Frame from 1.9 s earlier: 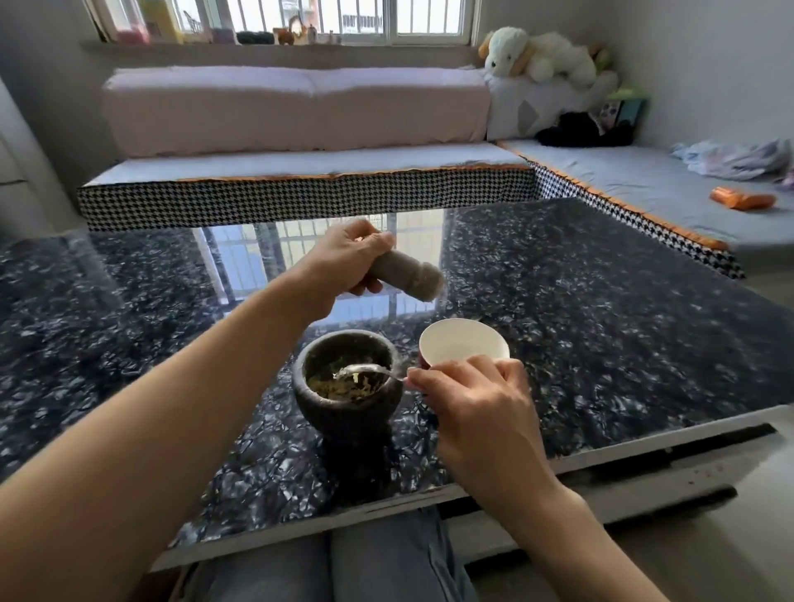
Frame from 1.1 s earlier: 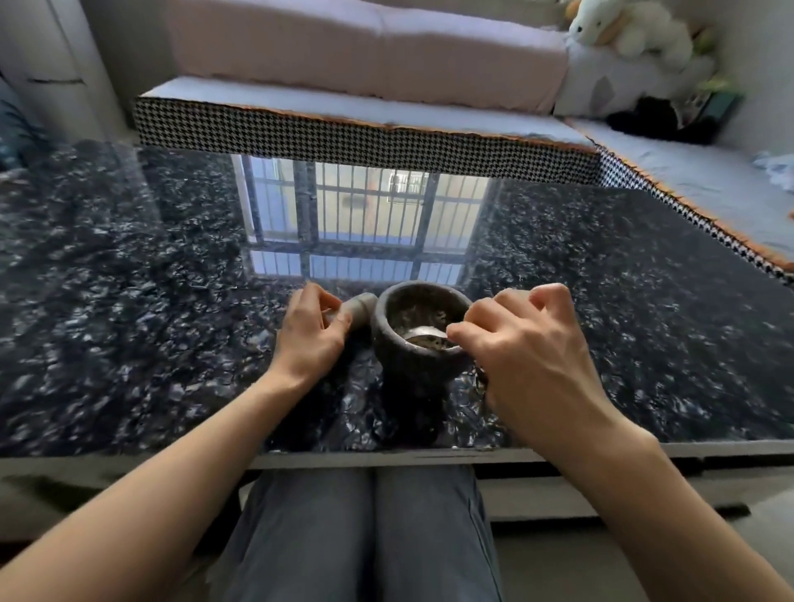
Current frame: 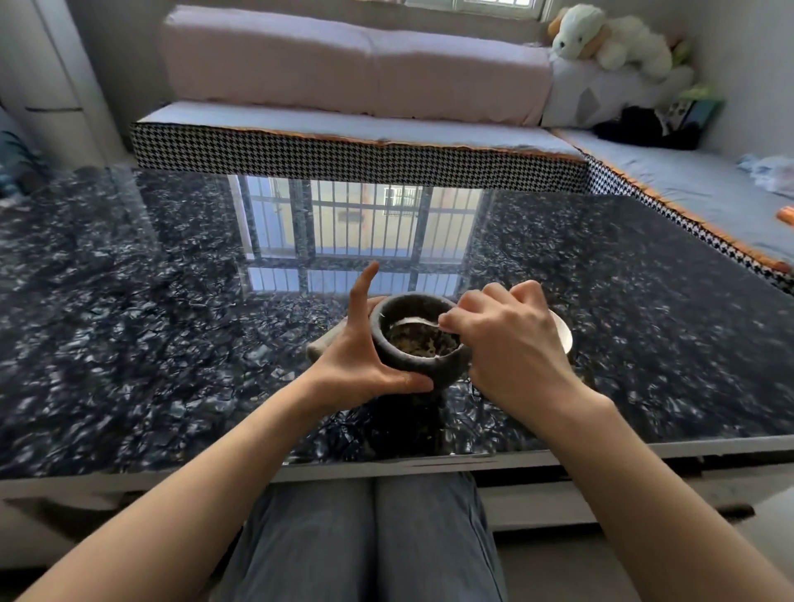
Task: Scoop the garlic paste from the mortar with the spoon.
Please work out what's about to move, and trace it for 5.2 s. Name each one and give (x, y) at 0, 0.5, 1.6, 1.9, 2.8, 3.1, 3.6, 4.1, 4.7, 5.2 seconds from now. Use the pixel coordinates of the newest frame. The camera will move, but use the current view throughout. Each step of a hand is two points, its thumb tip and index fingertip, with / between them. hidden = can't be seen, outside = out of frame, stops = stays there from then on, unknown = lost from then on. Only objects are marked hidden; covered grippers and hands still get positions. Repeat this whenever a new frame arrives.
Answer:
dark stone mortar: (419, 341) (426, 344) (426, 353) (429, 357) (437, 353) (448, 355) (445, 356) (437, 354) (430, 355) (437, 358)
metal spoon with pink handle: (434, 324) (445, 334) (467, 378) (455, 365) (479, 368) (478, 332) (477, 330) (465, 331) (447, 357) (453, 367)
left hand: (431, 388)/(382, 266) (470, 393)/(399, 265) (451, 411)/(392, 290) (453, 416)/(399, 292) (470, 412)/(411, 289) (465, 413)/(418, 293) (477, 418)/(417, 293) (462, 414)/(405, 292) (463, 412)/(410, 293) (465, 419)/(417, 297)
right hand: (482, 347)/(456, 334) (498, 327)/(479, 359) (515, 381)/(491, 380) (504, 372)/(482, 370) (528, 377)/(507, 384) (528, 338)/(512, 336) (535, 346)/(507, 325) (508, 346)/(494, 333) (505, 370)/(484, 375) (506, 379)/(482, 373)

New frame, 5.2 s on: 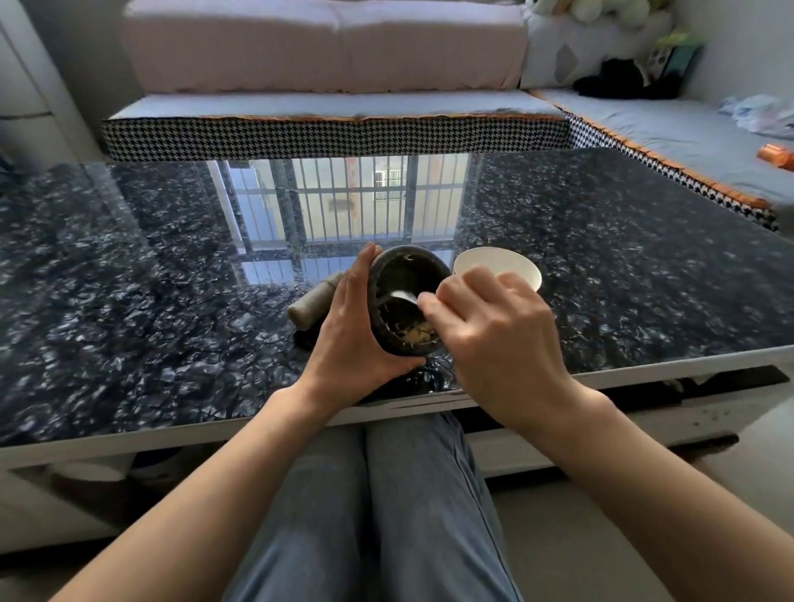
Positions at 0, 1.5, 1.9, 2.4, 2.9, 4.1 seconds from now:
dark stone mortar: (407, 302) (409, 307) (402, 307) (397, 300) (403, 296) (425, 306)
metal spoon with pink handle: (414, 299) (426, 290) (415, 292) (422, 324) (439, 328) (463, 297)
left hand: (436, 353)/(379, 241) (436, 357)/(380, 247) (427, 353)/(370, 247) (421, 349)/(350, 244) (427, 346)/(357, 239) (444, 348)/(389, 251)
right hand: (463, 303)/(444, 304) (474, 289)/(453, 306) (464, 305)/(435, 295) (453, 314)/(447, 323) (464, 317)/(462, 332) (522, 327)/(495, 324)

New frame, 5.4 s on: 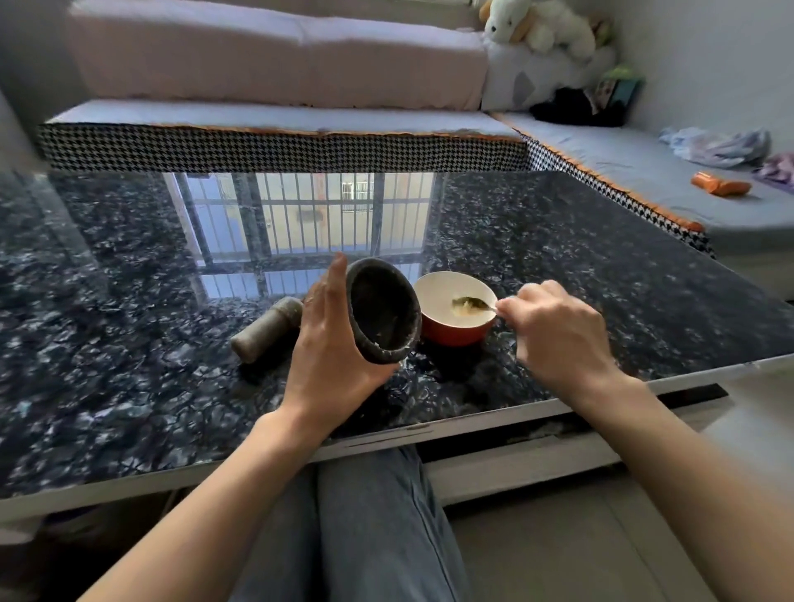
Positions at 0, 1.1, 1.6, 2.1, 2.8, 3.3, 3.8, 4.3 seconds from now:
dark stone mortar: (378, 312) (379, 341) (374, 352) (379, 347) (347, 315) (383, 330) (391, 327) (393, 324)
metal spoon with pink handle: (491, 308) (399, 376) (403, 377) (407, 378) (401, 325) (396, 295) (422, 338) (463, 362)
left hand: (411, 358)/(345, 252) (401, 377)/(342, 291) (388, 385)/(340, 305) (394, 379)/(339, 296) (381, 365)/(299, 258) (405, 376)/(355, 260) (410, 369)/(361, 259) (414, 365)/(364, 257)
right hand: (524, 325)/(507, 315) (411, 397)/(400, 385) (431, 406)/(422, 413) (419, 382)/(411, 384) (404, 322)/(410, 334) (407, 280)/(399, 286) (474, 373)/(448, 361) (471, 366)/(465, 363)

